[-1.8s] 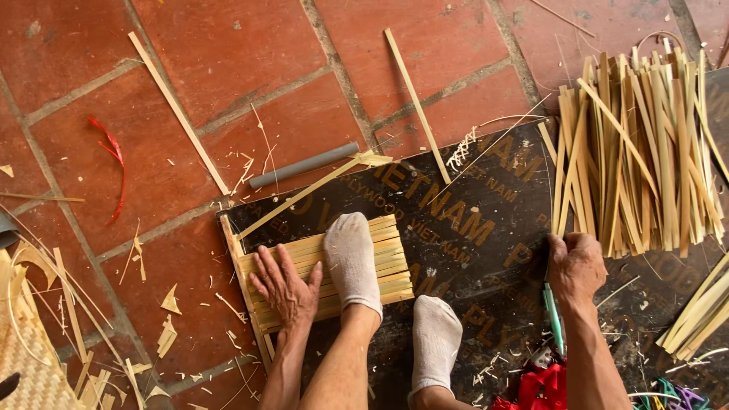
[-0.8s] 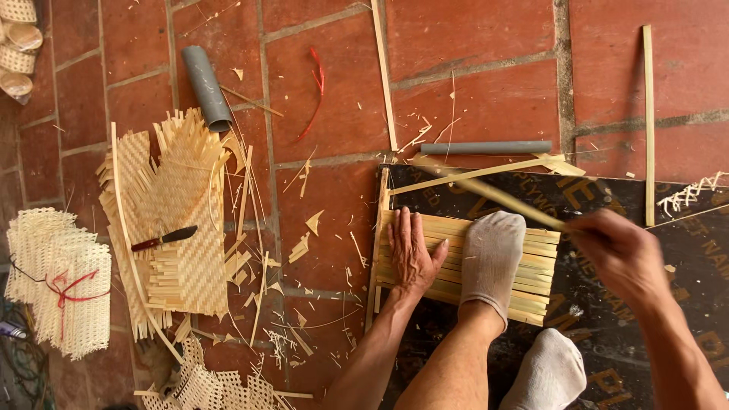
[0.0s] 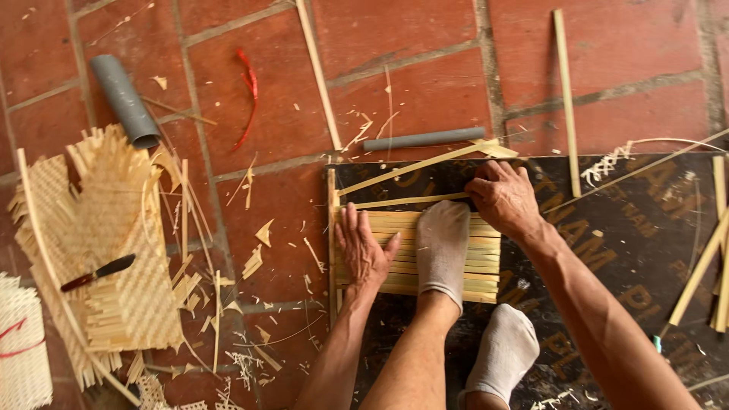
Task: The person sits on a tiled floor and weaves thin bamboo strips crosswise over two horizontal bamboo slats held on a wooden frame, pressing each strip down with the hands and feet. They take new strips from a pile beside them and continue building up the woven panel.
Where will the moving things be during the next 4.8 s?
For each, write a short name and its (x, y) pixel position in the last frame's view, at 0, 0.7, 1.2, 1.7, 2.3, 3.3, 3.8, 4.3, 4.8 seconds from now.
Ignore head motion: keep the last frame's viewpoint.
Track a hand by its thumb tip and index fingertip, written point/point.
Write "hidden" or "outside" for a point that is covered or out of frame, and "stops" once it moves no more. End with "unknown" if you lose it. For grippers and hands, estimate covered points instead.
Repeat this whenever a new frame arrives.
flat pale bamboo slat: (413, 169) (414, 170) (402, 170) (421, 187) (421, 191) (409, 205) (407, 213) stops
straight bamboo slat: (567, 102) (567, 102) (567, 102) (567, 102) (567, 102) (567, 102) (556, 108) (497, 219) (456, 240)
left hand: (400, 233)/(362, 208) (391, 233)/(368, 208) (394, 227)/(371, 204) (397, 224)/(365, 204) (398, 223)/(364, 199) (386, 232)/(359, 202) (412, 226)/(398, 201) (456, 230)/(453, 202) (450, 221)/(450, 191)
right hand: (474, 194)/(471, 191) (485, 167)/(484, 161) (450, 161)/(445, 153) (445, 184)/(441, 177) (440, 191)/(435, 183) (477, 209)/(479, 204) (543, 186)/(551, 186) (516, 295)/(519, 284) (448, 334)/(454, 302)

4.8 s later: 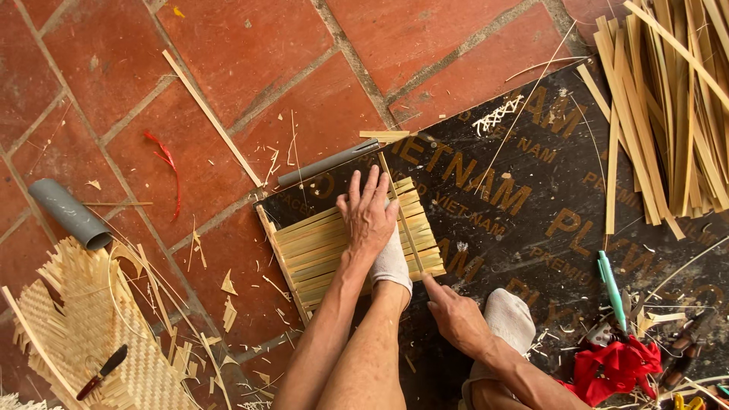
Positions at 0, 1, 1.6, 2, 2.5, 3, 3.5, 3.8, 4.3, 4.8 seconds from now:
straight bamboo slat: (403, 216) (408, 230) (409, 228) (410, 229) (410, 227) (409, 229) (411, 225) stops
teal pen: (613, 292) (613, 292) (613, 292) (613, 292) (613, 292) (613, 292) (613, 292) (613, 288) (503, 270) (470, 236)
left hand: (395, 201)/(383, 173) (401, 239)/(389, 178) (404, 242)/(390, 176) (408, 243)/(390, 177) (409, 242)/(390, 177) (408, 245)/(390, 182) (416, 249)/(393, 181) (419, 245)/(397, 178) (422, 244)/(399, 177) (425, 243)/(400, 174)
right hand: (431, 307)/(426, 275) (435, 312)/(441, 308) (440, 308)/(446, 306) (440, 310)/(444, 305) (437, 305)/(444, 304) (437, 306)/(447, 306) (441, 303)/(446, 299) (587, 293)/(609, 285) (523, 290)/(527, 282) (464, 241)/(460, 235)

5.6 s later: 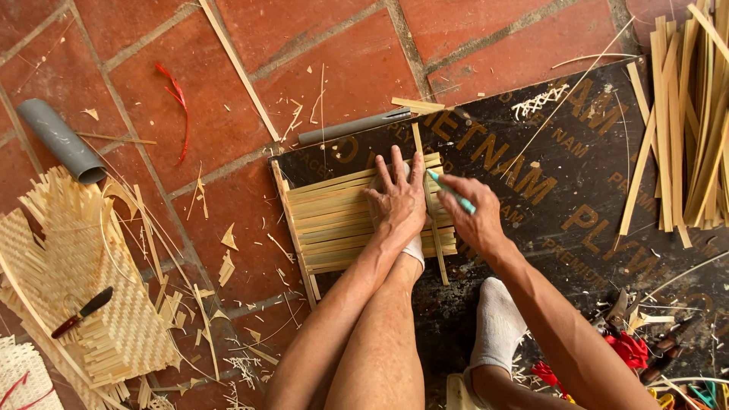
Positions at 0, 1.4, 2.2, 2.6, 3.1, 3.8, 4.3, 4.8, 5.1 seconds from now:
straight bamboo slat: (431, 204) (431, 204) (429, 186) (581, 172) (580, 181) stops
teal pen: (452, 192) (457, 168) (457, 256) (591, 258) (603, 245) (622, 224) stops
bunch of bamboo strips: (372, 218) (372, 218) (372, 218) (372, 218) (372, 218) (367, 217) (371, 218) (366, 215) (502, 201)
left hand: (419, 197)/(419, 151) (427, 220)/(420, 153) (416, 201)/(396, 165) (358, 261)/(335, 242) (374, 290)/(346, 270) (370, 276)/(342, 257) (373, 273)/(348, 253) stops
right hand: (443, 197)/(442, 183) (444, 163)/(445, 161) (437, 246)/(449, 245) (574, 245)/(590, 245) (547, 222)/(564, 197) (417, 226)/(411, 170) (431, 208)/(408, 181) (424, 216)/(425, 205) (545, 255)/(548, 240)

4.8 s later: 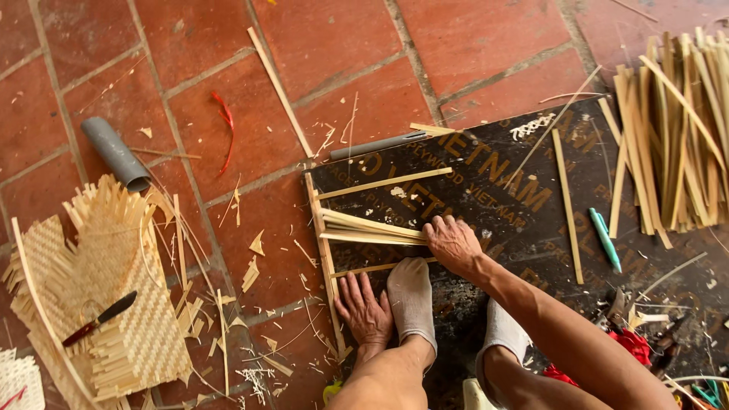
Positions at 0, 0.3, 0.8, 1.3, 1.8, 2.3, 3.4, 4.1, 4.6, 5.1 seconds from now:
flat pale bamboo slat: (385, 183) (385, 183) (385, 183) (382, 185) (422, 251) hidden (412, 166) (446, 111) stops
bunch of bamboo strips: (384, 230) (503, 213) outside hidden hidden hidden hidden outside stops
thin bamboo strip: hidden hidden hidden hidden hidden hidden hidden hidden (648, 141) (555, 182)
left hand: (384, 289)/(360, 269) (388, 289)/(363, 270) (375, 302)/(353, 283) (381, 299)/(359, 281) (391, 301)/(367, 281) (389, 303)/(366, 283) (158, 260)/(130, 245) (380, 300)/(360, 281) (380, 301)/(365, 281) (384, 292)/(370, 271)
right hand: (433, 237)/(433, 228) (543, 268)/(546, 255) outside (423, 200)/(420, 182) (472, 252)/(457, 246) (435, 155)/(422, 157) (465, 180)/(459, 175) (540, 145)/(542, 137) (646, 220)/(658, 219) (596, 251)/(601, 247)

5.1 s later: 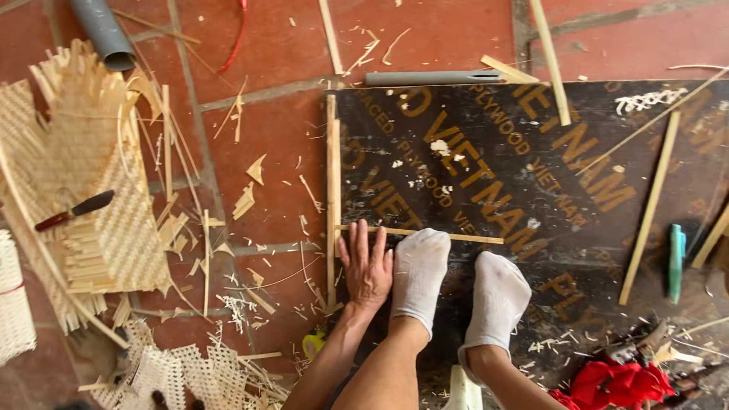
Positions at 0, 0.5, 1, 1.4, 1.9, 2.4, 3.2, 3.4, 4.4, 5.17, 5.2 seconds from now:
thin bamboo strip: (647, 180) (519, 202) (409, 220) (410, 224) (408, 231) (416, 232) stops
thin bamboo strip: hidden hidden hidden hidden hidden outside (416, 207) (411, 215) (416, 227) stops
thin bamboo strip: hidden hidden hidden hidden hidden hidden hidden hidden outside (416, 212) (414, 214)
left hand: (391, 251)/(381, 227) (392, 251)/(382, 227) (392, 251)/(382, 227) (394, 252)/(383, 227) (389, 254)/(379, 231) (381, 262)/(367, 237) (390, 244)/(366, 220) (392, 244)/(367, 220) (383, 256)/(372, 231) (391, 243)/(376, 218) (392, 243)/(376, 218)
right hand: (644, 265)/(651, 262) (627, 265)/(629, 257) (472, 224)/(470, 217) (470, 231)/(465, 223) (458, 242)/(455, 235) (704, 248)/(715, 254) (493, 221)/(488, 212) (474, 217)/(470, 210) outside (475, 218)/(468, 208) (476, 219)/(469, 209)

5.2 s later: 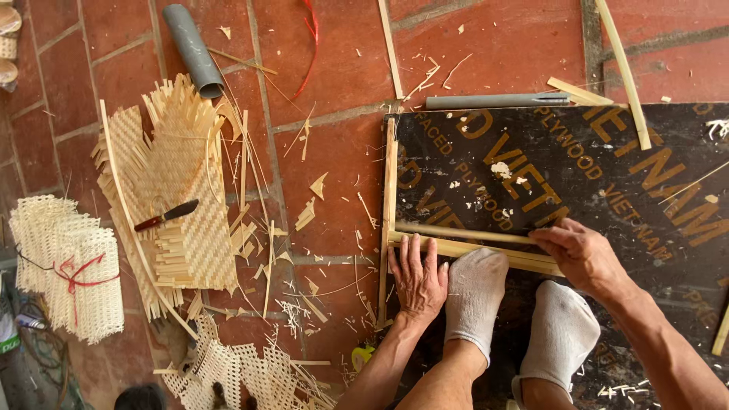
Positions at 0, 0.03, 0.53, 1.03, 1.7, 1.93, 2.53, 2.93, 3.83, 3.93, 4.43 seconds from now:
thin tan bamboo strip: hidden hidden hidden hidden hidden hidden outside outside (484, 230) (487, 231) (480, 233)
left hand: (445, 264)/(431, 238) (446, 264)/(431, 238) (446, 268)/(430, 238) (438, 265)/(425, 235) (430, 259)/(416, 230) (431, 256)/(417, 228) (436, 267)/(415, 239) (440, 262)/(418, 234) (459, 260)/(429, 235) (460, 261)/(429, 235) (456, 260)/(424, 230)
right hand: (539, 244)/(531, 234) (540, 245)/(532, 235) (540, 252)/(541, 245) (537, 255)/(544, 242) (543, 273)/(556, 242) (543, 271)/(550, 245) outside outside (562, 234)/(551, 227) (560, 237)/(549, 230) (550, 239)/(549, 231)

